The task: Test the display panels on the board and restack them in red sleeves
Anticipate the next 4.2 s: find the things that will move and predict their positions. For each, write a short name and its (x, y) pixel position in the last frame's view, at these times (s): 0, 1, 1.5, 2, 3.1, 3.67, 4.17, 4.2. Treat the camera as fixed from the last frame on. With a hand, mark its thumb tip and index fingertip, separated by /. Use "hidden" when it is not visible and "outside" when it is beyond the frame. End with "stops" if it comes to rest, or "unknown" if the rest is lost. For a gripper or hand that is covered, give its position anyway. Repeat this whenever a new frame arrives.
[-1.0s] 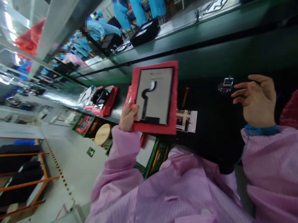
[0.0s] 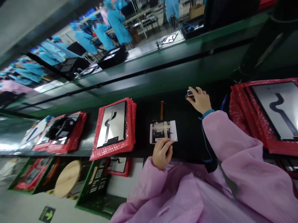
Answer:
display panel with black ribbon: (278, 110) (278, 110) (280, 122) (202, 126) (198, 128) stops
red bubble sleeve: (277, 115) (277, 115) (279, 125) (203, 131) (199, 132) stops
blue pen: (224, 102) (224, 102) (224, 102) (224, 102) hidden (224, 158) (229, 152) (222, 152)
left hand: (169, 145)/(173, 141) (248, 139)/(247, 135) (265, 132)/(255, 125) (196, 136)/(189, 130) (180, 139)/(178, 128) (207, 164)/(206, 172) (182, 146)/(183, 149) (182, 146)/(184, 148)
right hand: (188, 98)/(189, 88) (272, 143)/(271, 145) (258, 155)/(256, 152) (230, 142)/(228, 133) unknown

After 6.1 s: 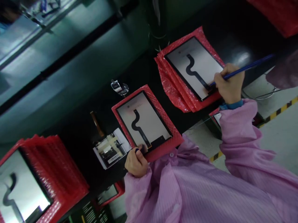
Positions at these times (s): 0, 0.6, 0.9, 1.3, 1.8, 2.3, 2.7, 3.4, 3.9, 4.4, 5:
display panel with black ribbon: (143, 123) (143, 123) (143, 123) (143, 123) (143, 123) (145, 122) (136, 116) (140, 112) (143, 110) (145, 108) (142, 110)
red bubble sleeve: (146, 125) (146, 125) (146, 125) (146, 125) (146, 125) (147, 125) (139, 120) (144, 115) (147, 113) (149, 111) (146, 113)
blue pen: (241, 70) (253, 110) (188, 141) (179, 144) (166, 117) (155, 93) stops
left hand: (138, 152)/(139, 150) (141, 163)/(147, 153) (162, 177)/(173, 161) (160, 167)/(155, 151) (147, 151)/(136, 142) (145, 151)/(138, 143) (137, 143)/(131, 136) (140, 152)/(130, 144) (136, 154)/(136, 148) (129, 157)/(134, 148) (135, 158)/(139, 151)
right hand: (215, 76)/(223, 80) (224, 106)/(223, 111) (167, 146)/(175, 157) (151, 156)/(147, 152) unknown

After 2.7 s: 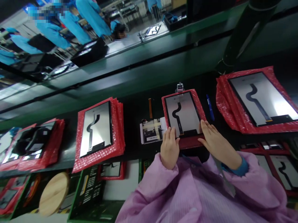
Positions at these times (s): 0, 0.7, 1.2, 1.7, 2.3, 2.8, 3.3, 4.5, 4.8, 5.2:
orange test ribbon cable: (150, 108) (150, 108) (150, 108) (150, 108) (150, 108) (150, 108) (153, 106) (162, 113) (166, 116) (166, 116)
left hand: (176, 137)/(175, 128) (174, 145)/(172, 134) (173, 145)/(175, 139) (174, 142)/(181, 137) (171, 147)/(176, 143) (155, 110)/(150, 105) (152, 106)/(147, 101) (163, 112)/(162, 114) (161, 113)/(162, 116) (166, 117)/(166, 120)
right hand: (199, 136)/(199, 121) (184, 103)/(182, 94) (193, 91)/(192, 92) (195, 91)/(193, 91) (194, 90)/(192, 90) (176, 117)/(176, 102) (174, 119)/(174, 102) (169, 115)/(171, 118) stops

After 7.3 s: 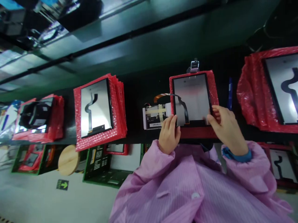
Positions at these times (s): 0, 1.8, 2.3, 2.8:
display panel with black ribbon: (192, 100) hidden hidden (177, 96)
right hand: (208, 114)/(210, 107) (181, 121)/(195, 95) (170, 105)/(165, 93) (186, 121)/(186, 108)

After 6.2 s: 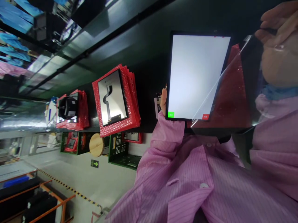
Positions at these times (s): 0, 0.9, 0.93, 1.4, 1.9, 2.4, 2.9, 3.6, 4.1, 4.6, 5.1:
display panel with black ribbon: (197, 77) (207, 81) (209, 81) (218, 81) (216, 87) (248, 93) (215, 93) stops
orange test ribbon cable: hidden (174, 82) (174, 82) (174, 82) (174, 82) (174, 82) (174, 82) (179, 85) (179, 90) (179, 92) (179, 92)
left hand: (165, 92)/(183, 83) (206, 86)/(207, 72) (213, 86)/(213, 66) (176, 112)/(176, 105) (177, 114)/(178, 106) (192, 120)/(197, 109) (193, 121)/(198, 111) (183, 84)/(184, 83) (182, 90)/(184, 89) (182, 91)/(182, 95) (182, 91)/(182, 96)

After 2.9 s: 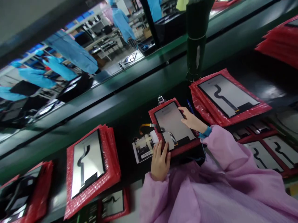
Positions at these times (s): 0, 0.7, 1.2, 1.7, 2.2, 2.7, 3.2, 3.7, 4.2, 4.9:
display panel with black ribbon: (174, 126) (172, 127) (172, 127) (172, 127) (172, 127) (172, 127) (171, 124) (166, 123) (82, 161) (85, 163)
red bubble sleeve: (175, 128) (175, 128) (175, 128) (175, 128) (175, 128) (175, 128) (172, 125) (165, 122) (83, 164) (85, 168)
orange test ribbon cable: (145, 126) (149, 128) (149, 131) (151, 132) (151, 132) (139, 125) stops
left hand: (167, 153)/(167, 142) (150, 127)/(151, 125) (150, 131)/(152, 129) (151, 132)/(152, 135) (151, 132)/(152, 135) (157, 138)/(144, 128) (176, 145)/(162, 133) (159, 142)/(154, 133) (66, 177)/(68, 185) (140, 156)/(142, 151)
right hand: (183, 120)/(177, 109) (156, 130)/(158, 129) (153, 131)/(155, 133) (156, 133)/(155, 133) (154, 133)/(156, 134) (173, 100)/(171, 99) (173, 96)/(170, 97) (168, 94)/(172, 92) (162, 106)/(162, 104) (203, 123)/(204, 115)

